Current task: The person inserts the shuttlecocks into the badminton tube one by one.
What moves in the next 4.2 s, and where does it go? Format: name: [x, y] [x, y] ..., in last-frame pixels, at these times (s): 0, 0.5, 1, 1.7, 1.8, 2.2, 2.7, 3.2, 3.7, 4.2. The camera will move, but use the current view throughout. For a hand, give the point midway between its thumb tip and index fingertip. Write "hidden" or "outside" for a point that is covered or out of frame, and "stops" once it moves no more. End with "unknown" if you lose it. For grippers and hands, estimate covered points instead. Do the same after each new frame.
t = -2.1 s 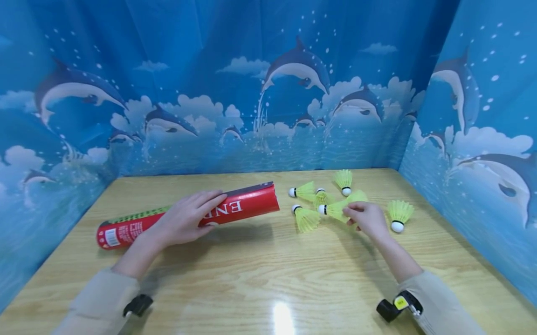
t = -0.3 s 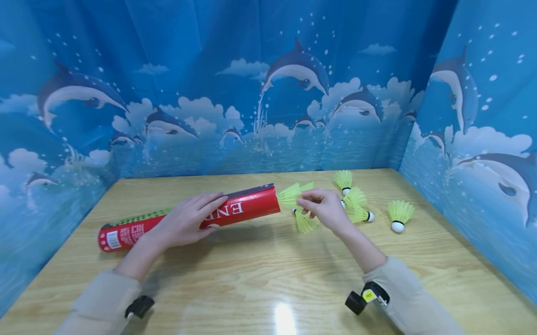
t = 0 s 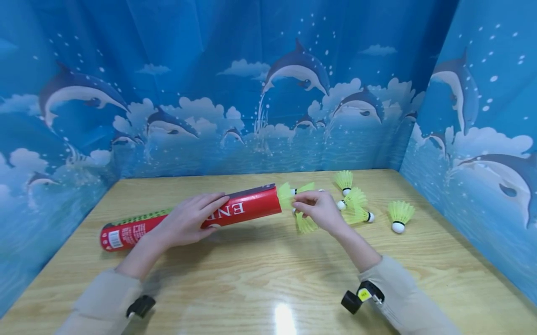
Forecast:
right hand: [291, 202] [289, 203] [286, 203] [281, 205] [281, 206] [281, 206] [282, 204] [303, 200] [313, 209] [311, 212]

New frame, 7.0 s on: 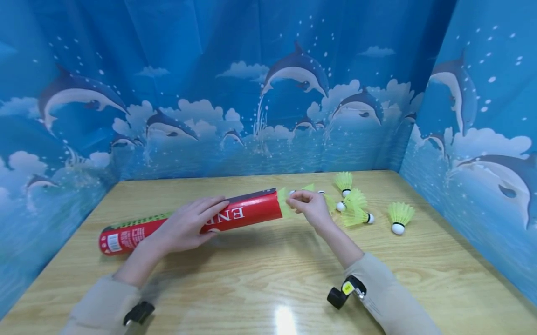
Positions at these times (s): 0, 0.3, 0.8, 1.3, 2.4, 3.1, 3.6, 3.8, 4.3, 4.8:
right hand: [287, 200] [283, 201] [281, 201] [281, 202] [332, 195] [330, 196] [331, 199] [333, 199] [336, 195] [329, 195]

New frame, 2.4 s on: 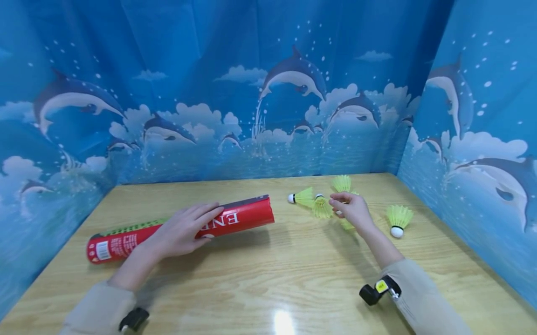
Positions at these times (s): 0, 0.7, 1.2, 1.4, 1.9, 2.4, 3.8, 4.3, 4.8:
yellow shuttlecock: [322, 207] [322, 207] [320, 207] [322, 205] [324, 201] [320, 198] [283, 210] [280, 207] [279, 206]
right hand: [331, 198] [329, 199] [330, 202] [332, 202] [334, 198] [327, 198] [284, 208] [282, 205] [279, 205]

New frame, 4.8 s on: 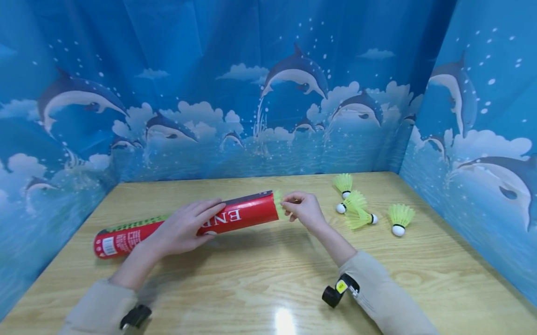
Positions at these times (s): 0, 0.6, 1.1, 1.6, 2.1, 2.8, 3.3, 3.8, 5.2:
right hand: [281, 203] [276, 206] [277, 205] [284, 198] [300, 192] [305, 198] [306, 200] [309, 198] [297, 201]

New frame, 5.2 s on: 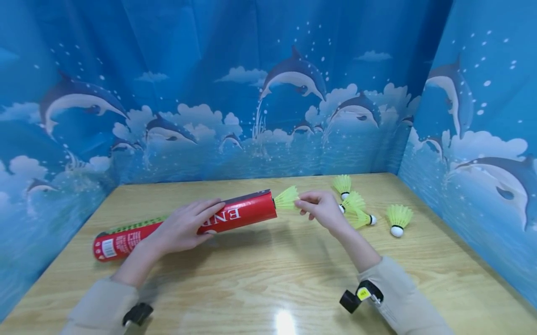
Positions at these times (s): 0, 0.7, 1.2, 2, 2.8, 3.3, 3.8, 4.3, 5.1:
right hand: [295, 202] [285, 204] [284, 202] [277, 209] [282, 209] [298, 202] [331, 198] [362, 200] [358, 211]

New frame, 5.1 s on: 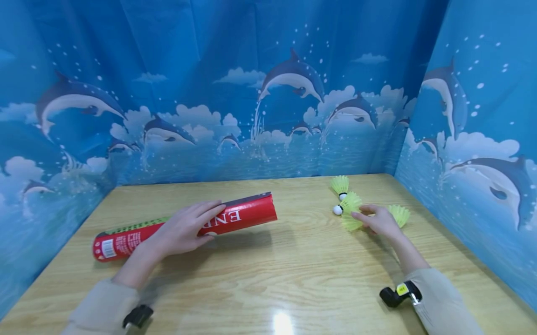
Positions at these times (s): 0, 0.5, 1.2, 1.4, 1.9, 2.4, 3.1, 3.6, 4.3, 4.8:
yellow shuttlecock: [353, 221] [351, 223] [344, 226] [348, 223] [336, 221] [318, 213] [289, 206] [284, 206] stops
right hand: [356, 211] [355, 215] [353, 216] [355, 214] [342, 213] [327, 205] [295, 203] [287, 203] stops

